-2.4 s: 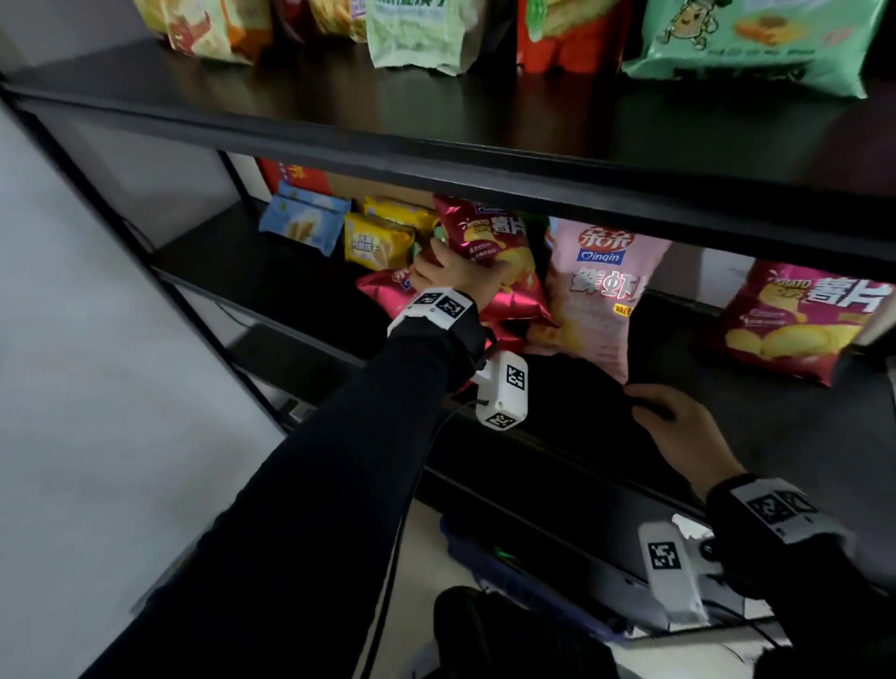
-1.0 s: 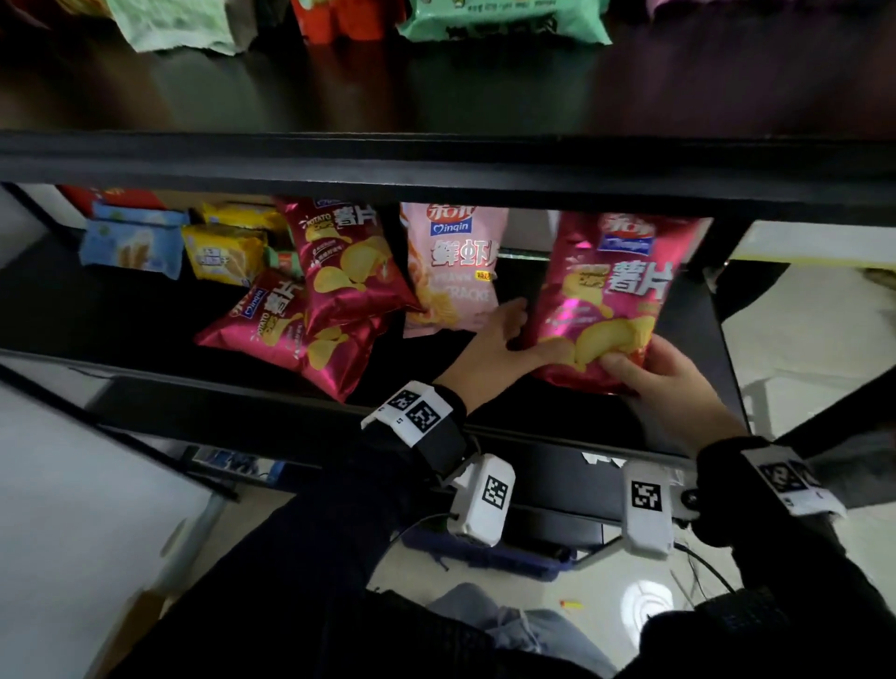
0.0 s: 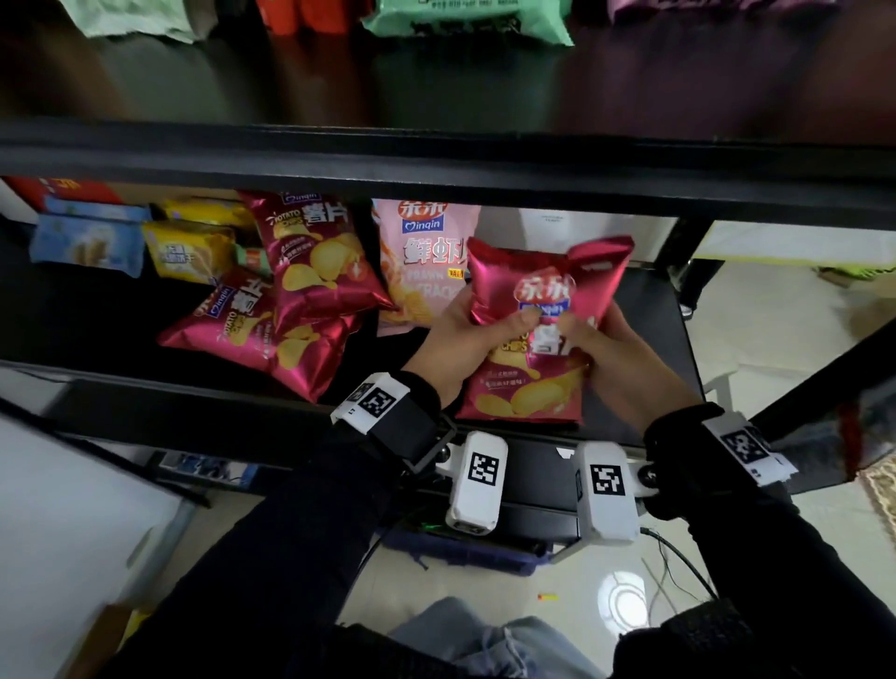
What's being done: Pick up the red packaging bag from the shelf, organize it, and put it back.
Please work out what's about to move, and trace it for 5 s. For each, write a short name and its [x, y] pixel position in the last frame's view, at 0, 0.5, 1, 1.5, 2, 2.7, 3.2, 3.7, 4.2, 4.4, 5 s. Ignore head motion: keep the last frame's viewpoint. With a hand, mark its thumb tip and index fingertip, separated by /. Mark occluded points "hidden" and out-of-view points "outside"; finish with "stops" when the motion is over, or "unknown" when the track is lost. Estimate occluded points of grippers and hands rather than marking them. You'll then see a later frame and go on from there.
red potato chip bag: [539, 333] [540, 341] [544, 332] [578, 306] [566, 303] [560, 297] [571, 290] [573, 286] [592, 289] [588, 275] [607, 240]
left hand: [533, 315]/[525, 291] [533, 295]/[522, 275] [502, 230]/[522, 253] [530, 296]/[542, 302] [552, 314]/[529, 285] [557, 283]/[544, 261] [544, 311]/[547, 279] [557, 307]/[536, 278] [574, 340]/[540, 304] [574, 320]/[540, 284] [586, 260]/[575, 251]
right hand: [555, 316]/[551, 284] [566, 270]/[563, 254] [600, 239]/[572, 247] [585, 348]/[589, 278] [577, 333]/[589, 282] [562, 347]/[573, 279] [610, 311]/[622, 259] [568, 323]/[589, 286] [583, 339]/[615, 314] [597, 363]/[626, 340] [611, 387]/[615, 359]

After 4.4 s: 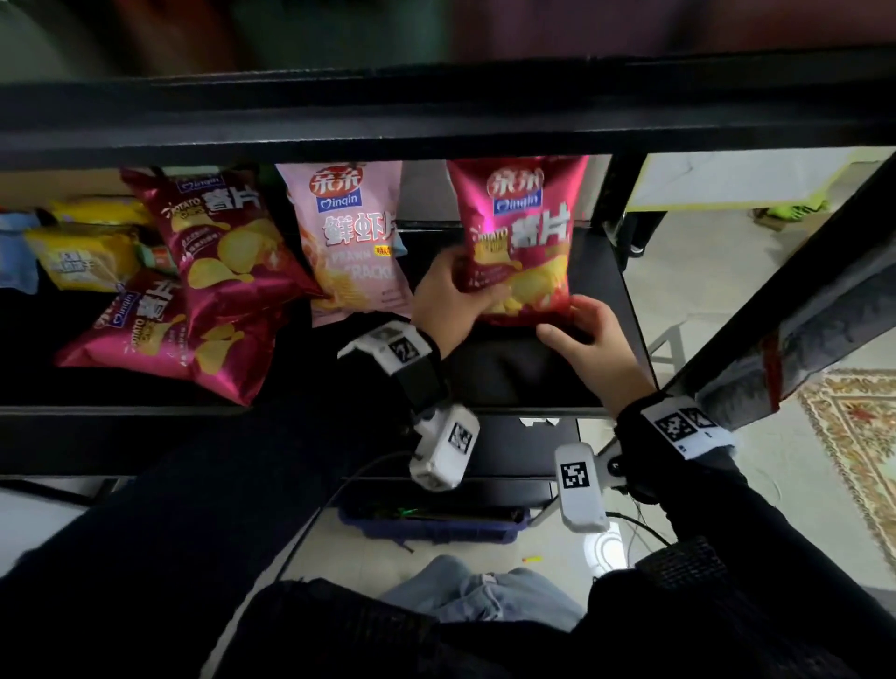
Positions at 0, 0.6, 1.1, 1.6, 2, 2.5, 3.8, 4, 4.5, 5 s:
red potato chip bag: [518, 238] [537, 201] [490, 220] stops
red potato chip bag: [224, 244] [224, 244] [224, 244] [229, 241] [274, 281] [557, 227] [548, 197] stops
red potato chip bag: [168, 336] [168, 336] [168, 336] [168, 336] [168, 336] [168, 336] [163, 343] outside [522, 253] [566, 276]
left hand: [510, 286]/[473, 254] [520, 223]/[509, 216] [406, 243]/[401, 228] [245, 258]/[189, 265] [299, 338]/[263, 299] [538, 273]/[507, 225] [188, 341]/[193, 366] [93, 328]/[45, 355] [501, 295]/[481, 247] [538, 317]/[518, 271]
right hand: [539, 328]/[566, 301] [556, 350]/[558, 322] [548, 342]/[546, 322] [463, 348]/[459, 329] [468, 351]/[468, 323] [557, 371]/[566, 349] [464, 358]/[467, 337] [465, 358]/[466, 335] [569, 388]/[570, 379] [592, 390]/[583, 380]

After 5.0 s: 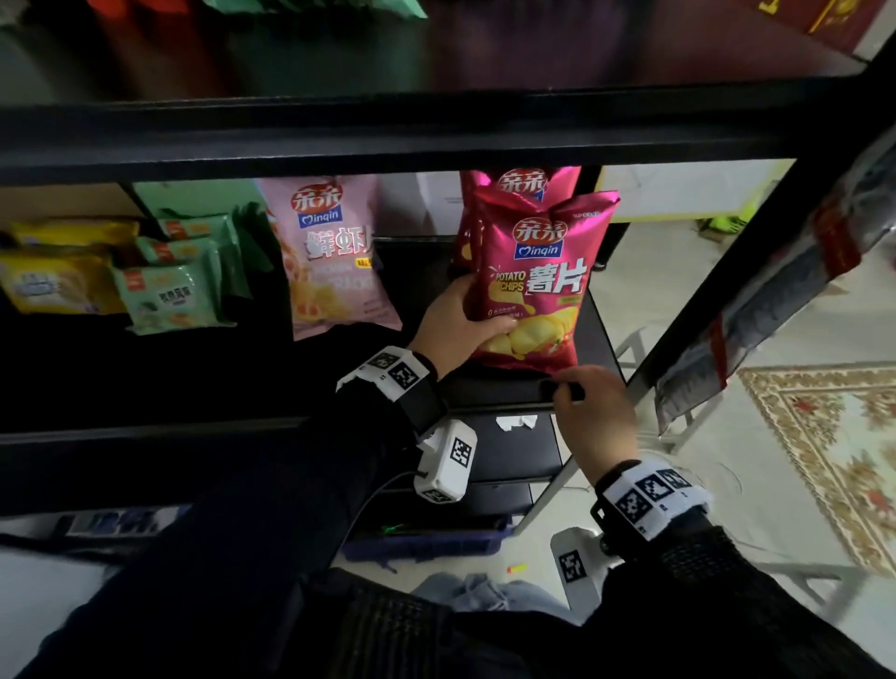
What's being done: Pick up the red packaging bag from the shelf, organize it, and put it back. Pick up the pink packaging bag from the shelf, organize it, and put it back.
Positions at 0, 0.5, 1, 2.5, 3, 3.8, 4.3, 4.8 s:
pink prawn cracker bag: [329, 252] [329, 252] [321, 249] [287, 277] [280, 285] [267, 239] [288, 285] [275, 271]
left hand: [512, 319]/[491, 279] [410, 286]/[387, 268] [297, 289]/[294, 279] [281, 247]/[294, 244] [229, 203]/[268, 219] [233, 203]/[294, 235] [293, 274]/[303, 261] [261, 250]/[276, 240]
right hand: [565, 385]/[556, 377] [558, 304]/[547, 305] [337, 270]/[350, 258] [308, 240]/[312, 235] [302, 232]/[299, 232] [286, 247]/[274, 204] [303, 262]/[329, 261] [297, 255]/[313, 236]

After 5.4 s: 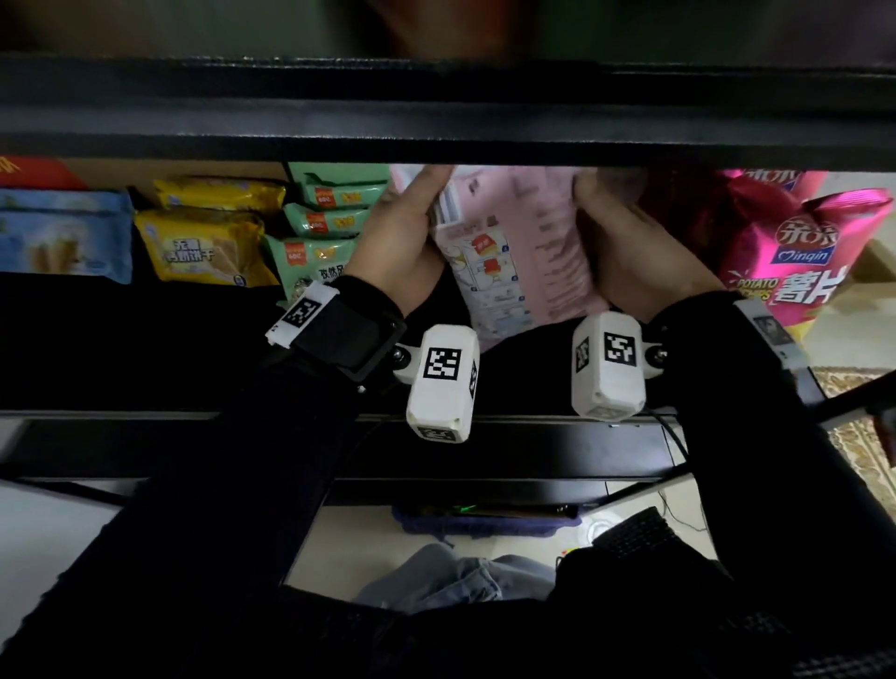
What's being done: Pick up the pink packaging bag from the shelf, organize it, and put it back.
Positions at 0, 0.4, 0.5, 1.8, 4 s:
pink prawn cracker bag: [515, 249] [494, 237] [514, 230] [493, 316] [578, 263]
light blue prawn cracker bag: [479, 180] [479, 180] [479, 180] [479, 180] [456, 217]
left hand: [455, 167]/[478, 174] [403, 201]/[460, 219] [392, 205]/[456, 240] [488, 325]/[473, 299] [424, 170]/[417, 189]
right hand: [561, 186]/[534, 190] [561, 257]/[561, 221] [570, 253]/[576, 210] [526, 202]/[498, 222] [482, 244]/[543, 202]

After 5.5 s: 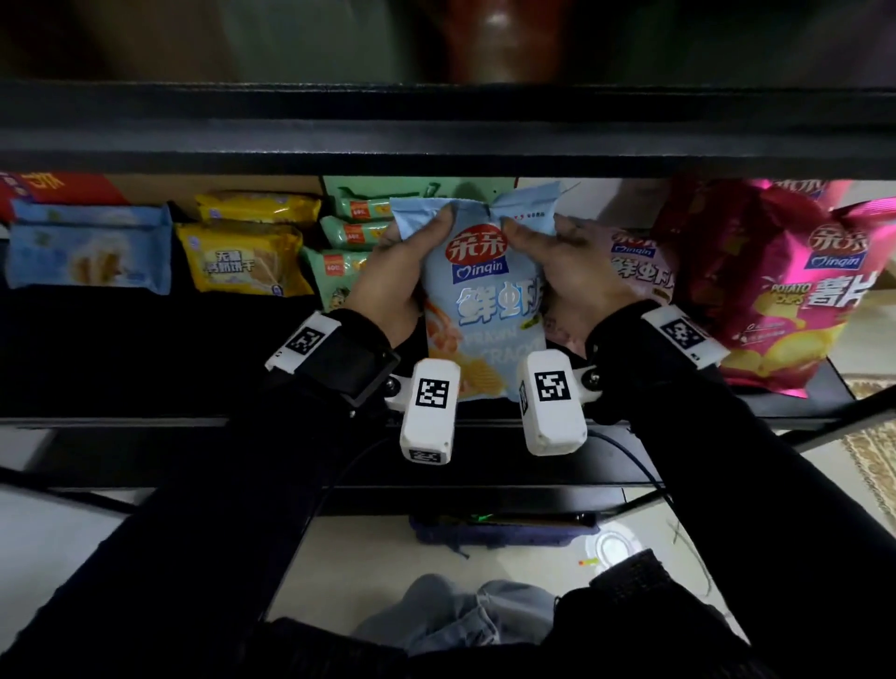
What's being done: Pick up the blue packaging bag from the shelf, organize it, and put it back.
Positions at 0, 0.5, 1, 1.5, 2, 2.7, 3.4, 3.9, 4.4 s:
light blue prawn cracker bag: [483, 291] [489, 239] [508, 258] [495, 281] [480, 299] [469, 316] [493, 249] [519, 266] [535, 202]
left hand: [453, 218]/[462, 219] [388, 180]/[457, 235] [483, 300]/[434, 200] [490, 288]/[481, 256] [471, 255]/[478, 245] [421, 203]/[425, 239] [447, 287]/[460, 248] [520, 301]/[510, 262] [539, 183]/[509, 188]
right hand: [503, 229]/[489, 223] [519, 216]/[522, 197] [539, 251]/[510, 247] [494, 282]/[497, 258] [487, 287]/[482, 256] [514, 215]/[490, 229] [562, 253]/[562, 207] [534, 308]/[537, 282] [616, 320]/[636, 294]

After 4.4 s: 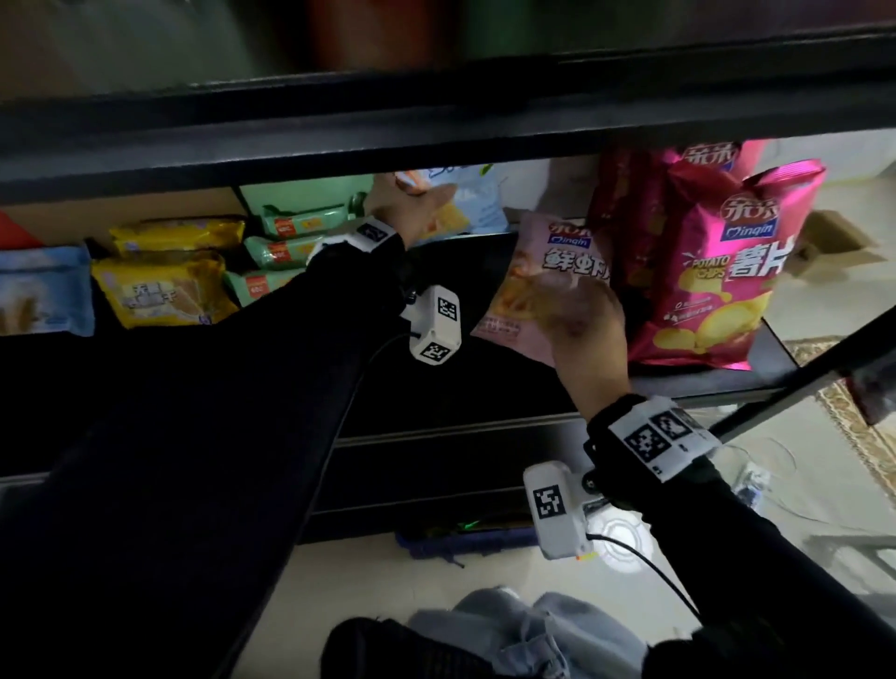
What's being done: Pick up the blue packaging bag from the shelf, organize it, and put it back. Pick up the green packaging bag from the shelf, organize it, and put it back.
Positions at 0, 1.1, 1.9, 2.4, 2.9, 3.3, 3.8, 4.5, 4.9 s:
pink prawn cracker bag: [550, 287] [530, 291] [432, 263] [489, 254] [497, 253] [501, 263] stops
light blue prawn cracker bag: [455, 200] [438, 254] stops
small green snack packet: [263, 287] [263, 287] [263, 287] [263, 287] [263, 287] [263, 287] [262, 309] [257, 301] [274, 309]
left hand: [456, 180]/[423, 189] [510, 316]/[500, 311] [451, 271]/[439, 242] [498, 263]/[468, 231] [490, 259]/[458, 238] [256, 312]/[239, 307] [252, 320]/[247, 301] [201, 319]/[226, 309] [228, 332]/[225, 347]
right hand: [550, 312]/[569, 283] [541, 347]/[558, 304] [454, 257]/[444, 252] [517, 251]/[488, 256] [546, 244]/[558, 227] [360, 301]/[358, 283] [300, 311]/[311, 304] [335, 284]/[314, 299] [361, 282]/[344, 295]

